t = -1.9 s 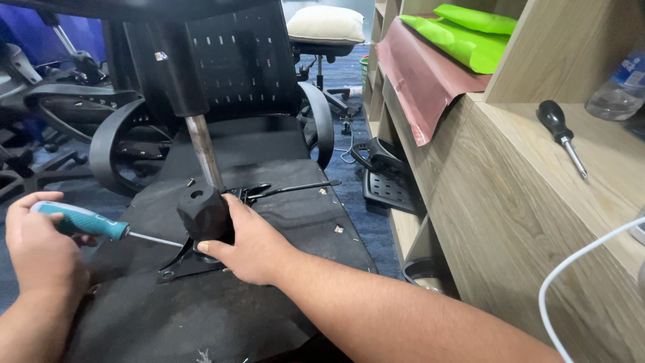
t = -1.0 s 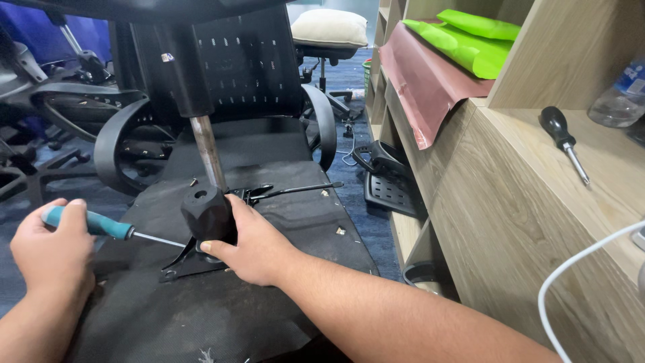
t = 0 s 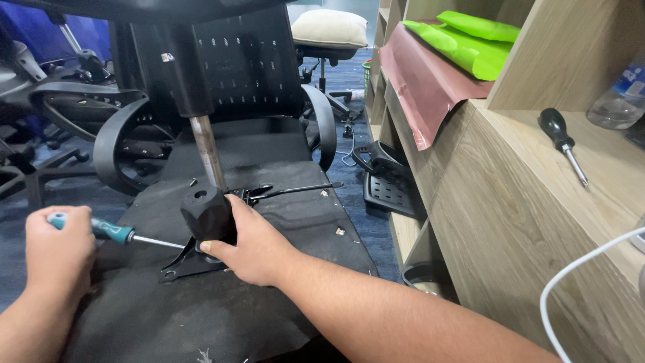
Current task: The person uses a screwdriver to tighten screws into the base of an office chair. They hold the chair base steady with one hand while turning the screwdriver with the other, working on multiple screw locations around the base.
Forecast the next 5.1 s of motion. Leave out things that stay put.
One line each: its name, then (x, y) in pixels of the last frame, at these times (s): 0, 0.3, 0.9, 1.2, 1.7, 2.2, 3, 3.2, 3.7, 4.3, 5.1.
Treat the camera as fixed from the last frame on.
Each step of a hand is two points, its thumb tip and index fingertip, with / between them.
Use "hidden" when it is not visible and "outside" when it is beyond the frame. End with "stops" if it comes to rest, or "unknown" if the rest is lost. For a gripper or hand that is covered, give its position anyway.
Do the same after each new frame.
left hand: (81, 202)/(74, 209) (87, 204)/(76, 212) (56, 205)/(72, 208) (77, 197)/(80, 208) (72, 210)/(69, 216) (56, 207)/(59, 203) (72, 199)/(74, 215) (71, 202)/(62, 205) (70, 209)/(66, 206) (63, 206)/(74, 209) (62, 212)/(73, 208)

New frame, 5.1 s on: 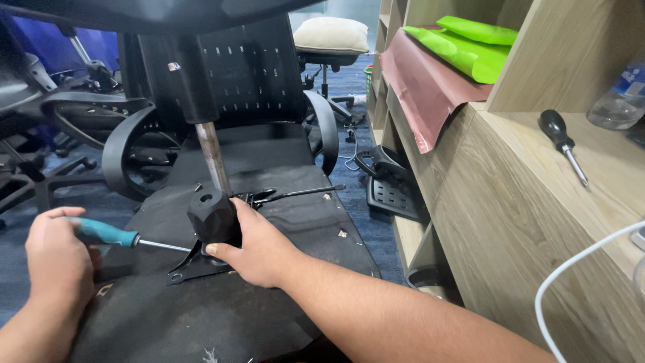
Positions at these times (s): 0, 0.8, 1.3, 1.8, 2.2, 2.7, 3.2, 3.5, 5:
left hand: (70, 218)/(80, 215) (60, 219)/(79, 209) (72, 211)/(88, 217) (87, 213)/(85, 220) (90, 211)/(86, 219) (95, 215)/(78, 215) (83, 217)/(75, 211) (98, 216)/(84, 220) (84, 216)/(71, 205)

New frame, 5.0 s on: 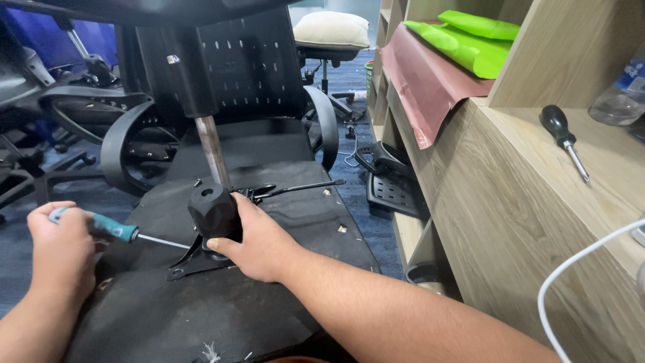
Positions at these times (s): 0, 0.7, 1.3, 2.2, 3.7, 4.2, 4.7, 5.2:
teal-handled screwdriver: (119, 230) (122, 226) (121, 220) (129, 205) (145, 194) stops
left hand: (83, 210)/(70, 200) (89, 212)/(66, 196) (80, 190)/(85, 207) (103, 177)/(96, 191) (134, 153)/(119, 165) (133, 160)/(122, 164) (138, 154)/(135, 155) (134, 151)/(134, 159)

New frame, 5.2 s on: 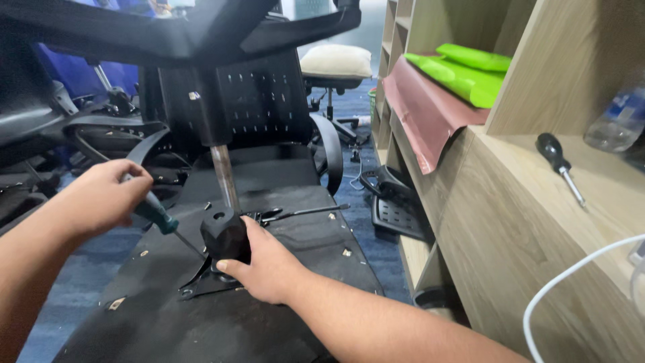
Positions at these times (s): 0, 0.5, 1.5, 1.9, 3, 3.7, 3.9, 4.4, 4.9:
teal-handled screwdriver: (160, 218) (166, 215) (163, 222) (163, 217) (168, 218) (172, 218) (175, 215) (176, 211) (157, 216)
left hand: (154, 177)/(153, 184) (156, 182)/(159, 181) (150, 186)/(148, 192) (151, 183)/(152, 186) (163, 180)/(154, 191) (172, 184)/(163, 183) (175, 184)/(170, 173) (174, 186)/(163, 163) (163, 181)/(135, 190)

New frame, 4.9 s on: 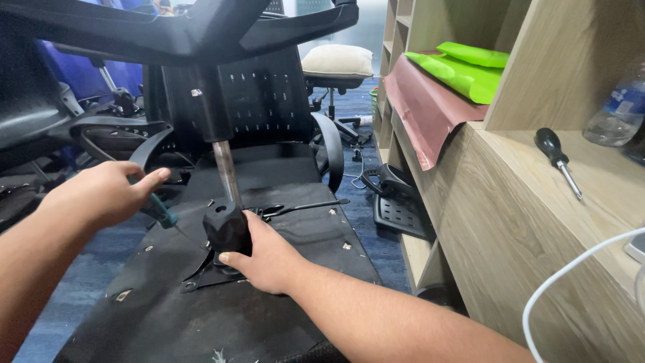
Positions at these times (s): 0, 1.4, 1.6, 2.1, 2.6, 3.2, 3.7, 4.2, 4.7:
left hand: (166, 177)/(139, 187) (155, 177)/(150, 170) (153, 180)/(147, 168) (157, 189)/(152, 176) (155, 173)/(156, 179) (160, 180)/(157, 171) (160, 181)/(158, 180) (159, 179)/(160, 173) (152, 179)/(155, 172)

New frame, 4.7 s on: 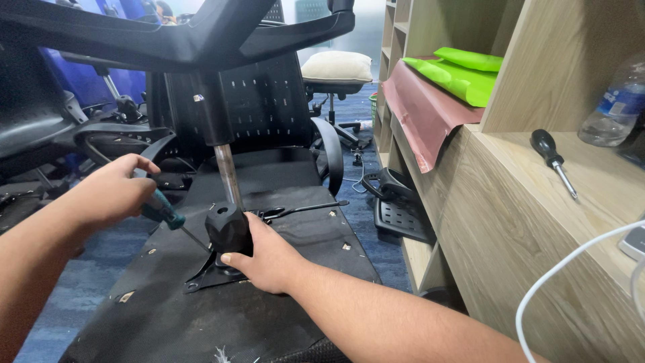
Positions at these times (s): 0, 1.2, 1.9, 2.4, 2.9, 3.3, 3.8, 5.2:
left hand: (153, 183)/(156, 176) (154, 186)/(156, 174) (176, 180)/(177, 175) (158, 179)/(163, 180) (160, 181)/(153, 190) (164, 177)/(163, 182) (164, 177)/(167, 173) (147, 190)/(142, 192)

